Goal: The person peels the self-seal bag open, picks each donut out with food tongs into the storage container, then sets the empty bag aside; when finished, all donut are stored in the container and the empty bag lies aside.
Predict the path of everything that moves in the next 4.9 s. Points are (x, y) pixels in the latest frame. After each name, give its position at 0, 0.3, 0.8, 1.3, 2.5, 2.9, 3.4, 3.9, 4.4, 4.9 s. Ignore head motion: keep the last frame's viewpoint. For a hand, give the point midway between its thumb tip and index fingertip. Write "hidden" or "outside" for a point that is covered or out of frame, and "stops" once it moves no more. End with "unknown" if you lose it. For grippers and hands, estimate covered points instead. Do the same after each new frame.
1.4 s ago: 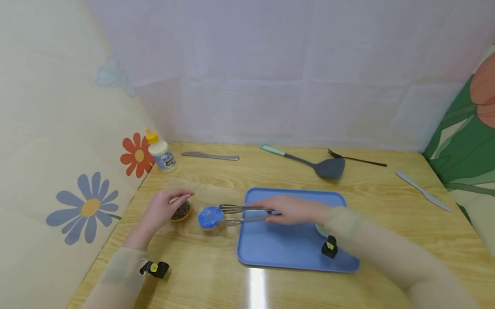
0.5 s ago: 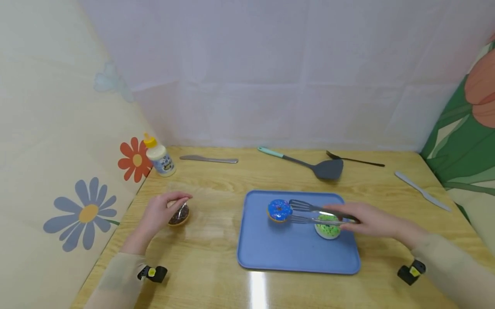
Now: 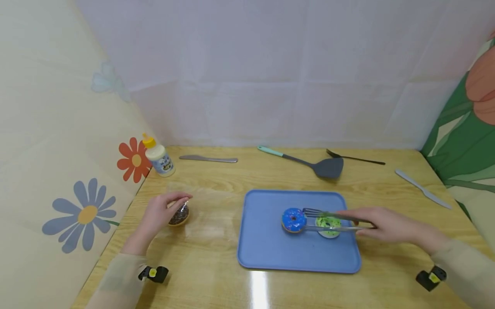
metal food tongs: (336, 221) (343, 222) (346, 221) (326, 209) (254, 208) (243, 209) (224, 213) (216, 215) stops
right hand: (325, 221) (332, 222) (336, 220) (316, 210) (242, 208) (230, 209) (212, 213) (204, 213) (201, 212) (205, 211)

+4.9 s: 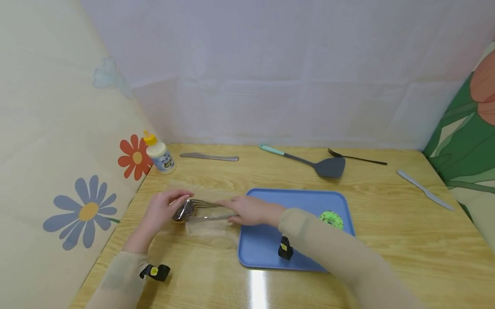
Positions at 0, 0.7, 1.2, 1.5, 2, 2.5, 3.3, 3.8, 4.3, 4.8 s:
chocolate sprinkled donut: (183, 210) (212, 204) (241, 206) (261, 209) (269, 217) stops
metal food tongs: (217, 211) (248, 206) (280, 211) (299, 213) (310, 220) (310, 222) (312, 223) (328, 208) (351, 201) (373, 201)
left hand: (176, 194) (175, 193) (173, 192) (172, 192) (172, 191) (172, 191) (170, 190) (173, 195) (179, 198) (185, 187)
right hand: (206, 210) (238, 206) (270, 211) (289, 213) (298, 220) (297, 221) (303, 221) (320, 211) (344, 209) (365, 212)

